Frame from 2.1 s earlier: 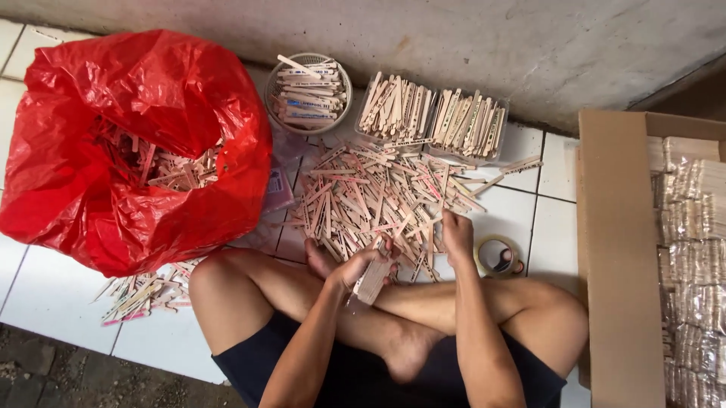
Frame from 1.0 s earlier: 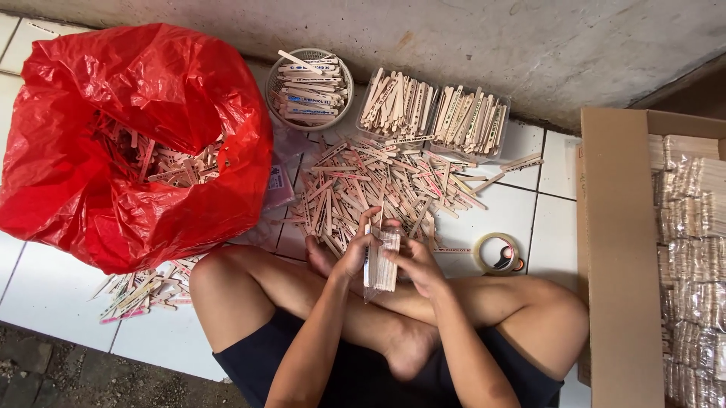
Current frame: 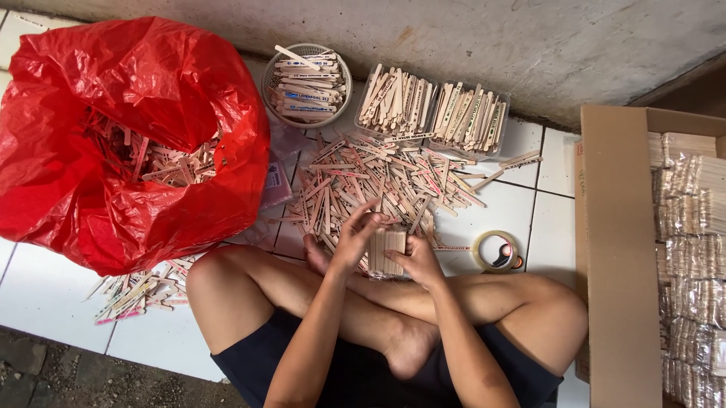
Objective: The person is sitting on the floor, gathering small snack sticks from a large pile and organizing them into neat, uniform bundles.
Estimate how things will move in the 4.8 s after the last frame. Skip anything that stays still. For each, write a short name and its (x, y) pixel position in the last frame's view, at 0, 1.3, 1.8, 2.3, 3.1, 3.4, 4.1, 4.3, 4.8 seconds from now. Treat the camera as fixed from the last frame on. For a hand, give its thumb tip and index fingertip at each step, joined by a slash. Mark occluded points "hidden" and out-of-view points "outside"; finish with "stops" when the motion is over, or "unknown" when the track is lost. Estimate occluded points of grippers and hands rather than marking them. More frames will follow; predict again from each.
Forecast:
bundle of wooden sticks in clear plastic wrapper: (387, 252) (392, 250) (394, 246) (395, 243) (396, 240) (394, 243) (382, 233) (385, 226) (385, 226)
roll of clear tape: (495, 250) (495, 250) (495, 250) (495, 250) (495, 250) (495, 250) (457, 226) (427, 228) (416, 237)
left hand: (380, 217)/(379, 199) (388, 230)/(383, 210) (380, 227)/(391, 210) (388, 224)/(395, 219) (399, 240)/(394, 237) (398, 237)/(392, 230) (390, 232)/(387, 219) (418, 259)/(407, 215) (417, 258)/(414, 219)
right hand: (385, 255)/(389, 241) (391, 238)/(392, 228) (388, 234)/(392, 228) (393, 228)/(397, 221) (420, 217)/(416, 216) (411, 217)/(412, 216) (451, 249)/(453, 236) (427, 256)/(423, 246) (415, 266)/(411, 256)

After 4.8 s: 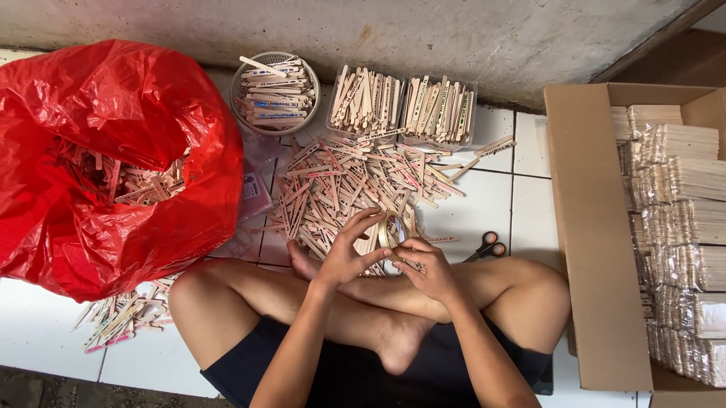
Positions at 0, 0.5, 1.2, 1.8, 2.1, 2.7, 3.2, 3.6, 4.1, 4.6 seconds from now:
left hand: (393, 255)/(387, 217) (392, 267)/(380, 213) (394, 264)/(392, 247) (388, 257)/(388, 239) (388, 258)/(388, 246) (387, 259)/(388, 247) (386, 259)/(384, 248) (385, 259)/(386, 246) (376, 246)/(380, 237) (369, 240)/(368, 241)

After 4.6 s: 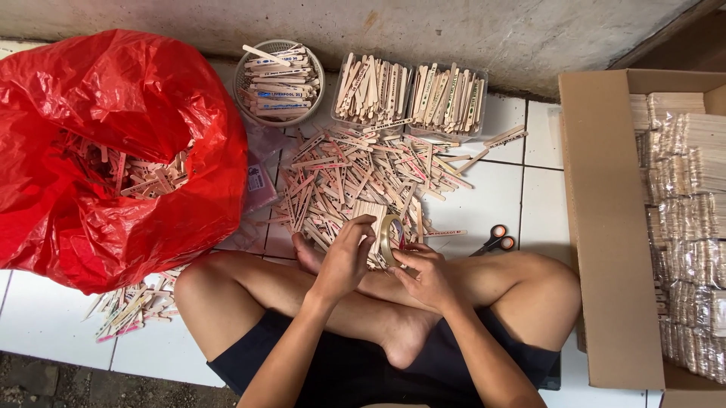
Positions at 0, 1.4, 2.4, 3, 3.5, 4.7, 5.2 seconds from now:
left hand: (373, 237)/(372, 238) (378, 241)/(373, 241) (386, 255)/(383, 236) (374, 245)/(379, 241) (375, 250)/(374, 246) (383, 251)/(382, 241) (382, 254)/(379, 238)

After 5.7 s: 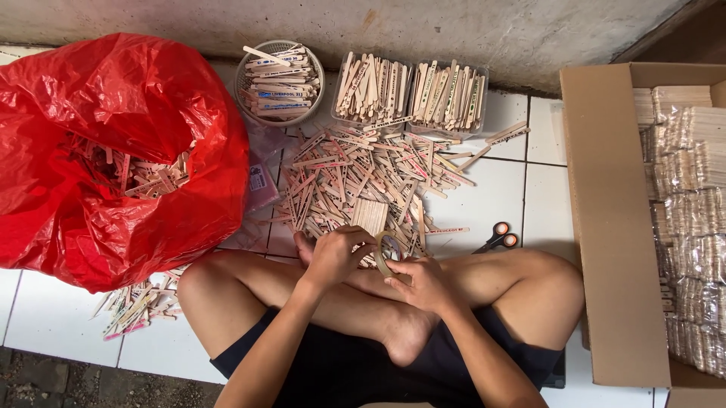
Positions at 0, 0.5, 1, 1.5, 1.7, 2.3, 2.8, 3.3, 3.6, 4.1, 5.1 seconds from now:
roll of clear tape: (388, 254) (385, 257) (386, 258) (395, 263) (398, 263) (395, 258) (393, 261) (392, 263) (391, 265) (404, 252) (480, 222)
black and orange scissors: (497, 239) (497, 239) (497, 239) (497, 239) (497, 239) (488, 237) (441, 249) (429, 242) (466, 234) (481, 242) (481, 242)
left hand: (370, 248)/(373, 248) (368, 238)/(369, 233) (375, 252)/(376, 248) (392, 240)/(393, 242) (397, 237)/(396, 240) (396, 232)/(395, 237) (392, 230)/(394, 232) (392, 231)/(393, 232) (389, 228)/(391, 231) (376, 216)/(379, 212) (351, 215)/(345, 206)
right hand: (390, 282)/(380, 261) (387, 281)/(382, 258) (390, 282)/(385, 259) (392, 272)/(393, 252) (484, 237)/(473, 233) (510, 240)/(490, 226) (481, 265)/(462, 250) (465, 252)/(447, 240) (492, 240)/(480, 231) (404, 267)/(403, 263) (382, 212)/(398, 197)

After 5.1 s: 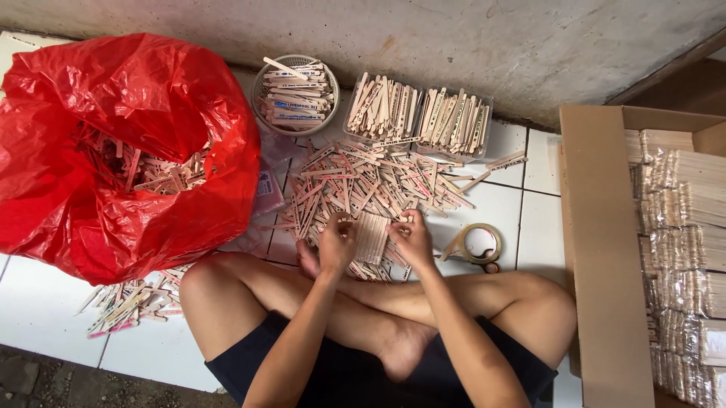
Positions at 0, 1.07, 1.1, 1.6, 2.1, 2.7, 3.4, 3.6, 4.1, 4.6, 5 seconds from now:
bundle of wooden sticks in clear plastic wrapper: (371, 238) (403, 257) (402, 257) (403, 261) stops
left hand: (356, 227)/(351, 218) (389, 242)/(380, 230) (389, 242)/(381, 231) (390, 242)/(387, 236) (390, 242)/(383, 239) (389, 241)/(380, 240) (393, 241)/(389, 237) (393, 241)/(391, 239) (390, 241)/(384, 234) (391, 241)/(386, 232) (391, 242)/(390, 234)
right hand: (386, 226)/(401, 212) (416, 242)/(450, 218) (416, 243)/(450, 218) (417, 242)/(447, 218) (418, 242)/(449, 221) (415, 245)/(448, 214) (419, 242)/(450, 218) (421, 241)/(450, 218) (419, 242)/(447, 221) (423, 233)/(439, 215) (416, 244)/(435, 219)

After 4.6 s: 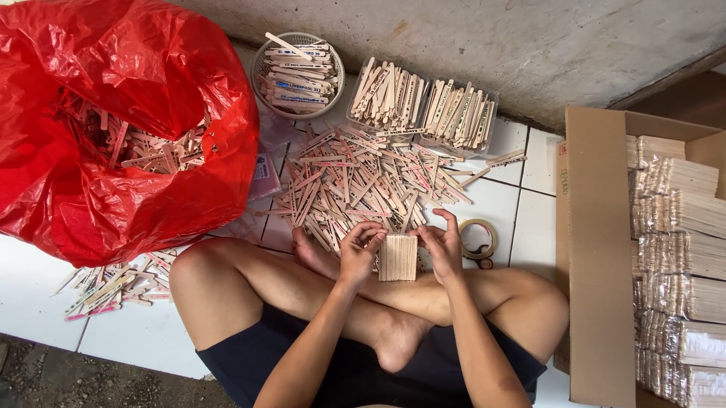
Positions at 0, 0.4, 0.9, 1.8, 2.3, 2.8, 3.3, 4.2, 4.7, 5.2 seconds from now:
left hand: (386, 234)/(382, 224) (386, 235)/(386, 227) (395, 235)/(385, 232) (393, 240)/(397, 237) (396, 241)/(398, 235) (395, 243)/(401, 243) (393, 240)/(403, 234) (393, 235)/(404, 228) (393, 228)/(400, 229) (404, 243)/(401, 235)
right hand: (419, 227)/(435, 210) (410, 238)/(431, 213) (409, 239)/(429, 216) (417, 242)/(415, 242) (404, 239)/(403, 243) (403, 238)/(402, 245) (400, 240)/(399, 246) (402, 237)/(408, 226) (408, 230)/(409, 226) (412, 226)/(412, 223)

